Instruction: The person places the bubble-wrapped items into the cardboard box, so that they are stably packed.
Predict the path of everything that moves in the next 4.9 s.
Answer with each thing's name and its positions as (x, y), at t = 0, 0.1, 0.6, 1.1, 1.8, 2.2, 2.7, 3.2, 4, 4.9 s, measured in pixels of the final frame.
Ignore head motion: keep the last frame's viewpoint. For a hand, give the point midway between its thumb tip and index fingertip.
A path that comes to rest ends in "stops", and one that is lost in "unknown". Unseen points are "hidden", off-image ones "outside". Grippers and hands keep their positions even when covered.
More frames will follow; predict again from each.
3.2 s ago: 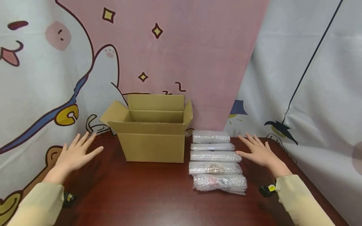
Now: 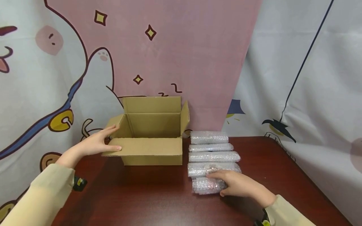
bubble-wrapped pink item: (218, 186) (218, 185) (218, 174) (217, 159) (207, 131) (187, 120) (164, 116) (153, 116) (150, 127) (152, 134)
right hand: (218, 186) (218, 185) (218, 173) (215, 159) (205, 128) (185, 118) (164, 114) (153, 114) (151, 126) (151, 133)

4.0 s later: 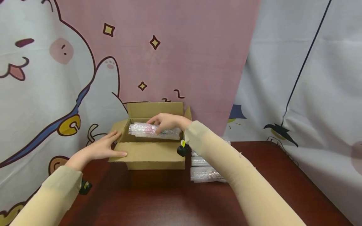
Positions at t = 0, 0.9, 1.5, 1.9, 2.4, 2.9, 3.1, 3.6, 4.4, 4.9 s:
bubble-wrapped pink item: (154, 131) (155, 137) (155, 139) (151, 141) hidden hidden hidden hidden hidden hidden
right hand: (155, 129) (155, 136) (155, 139) (153, 138) (153, 135) (158, 133) (161, 136) (178, 158) (210, 175) (216, 171)

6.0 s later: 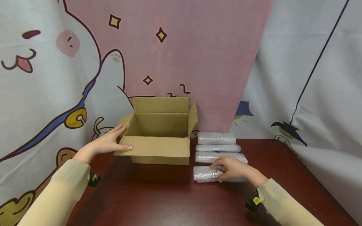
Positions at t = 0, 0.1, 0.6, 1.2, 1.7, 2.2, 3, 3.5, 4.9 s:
bubble-wrapped brown item: (221, 174) (221, 174) (223, 174) (225, 169) (229, 159) (232, 148) (221, 123) (202, 116) (164, 112)
right hand: (219, 175) (219, 175) (220, 175) (223, 169) (226, 159) (228, 147) (213, 122) (195, 114) (160, 112)

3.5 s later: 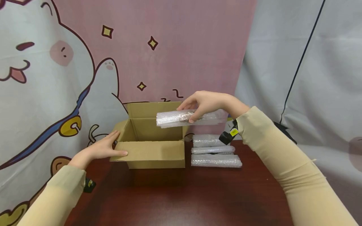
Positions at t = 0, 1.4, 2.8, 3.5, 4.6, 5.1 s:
bubble-wrapped brown item: (192, 118) (157, 116) (154, 125) (155, 130) hidden hidden
right hand: (187, 117) (154, 116) (154, 125) (156, 126) (157, 118) (173, 126)

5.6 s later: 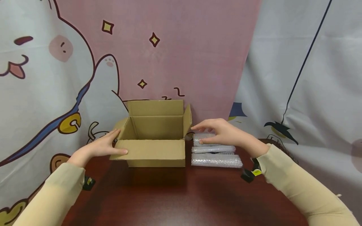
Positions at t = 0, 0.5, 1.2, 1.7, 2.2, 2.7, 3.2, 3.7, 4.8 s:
bubble-wrapped white item: (217, 161) (217, 161) (217, 161) (217, 161) (216, 160) (216, 161) (217, 161) (219, 161) (222, 145)
right hand: (199, 137) (213, 152) (216, 160) (215, 162) (215, 164) (215, 163) (216, 161) (217, 161) (220, 145)

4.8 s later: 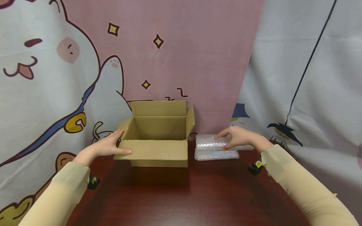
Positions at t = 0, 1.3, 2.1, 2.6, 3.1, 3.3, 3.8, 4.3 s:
bubble-wrapped white item: (225, 145) (230, 109) (200, 105) (175, 111) (159, 119) (157, 121) (156, 127) (157, 133)
right hand: (222, 145) (229, 108) (197, 103) (173, 112) (158, 118) (156, 121) (155, 127) (157, 133)

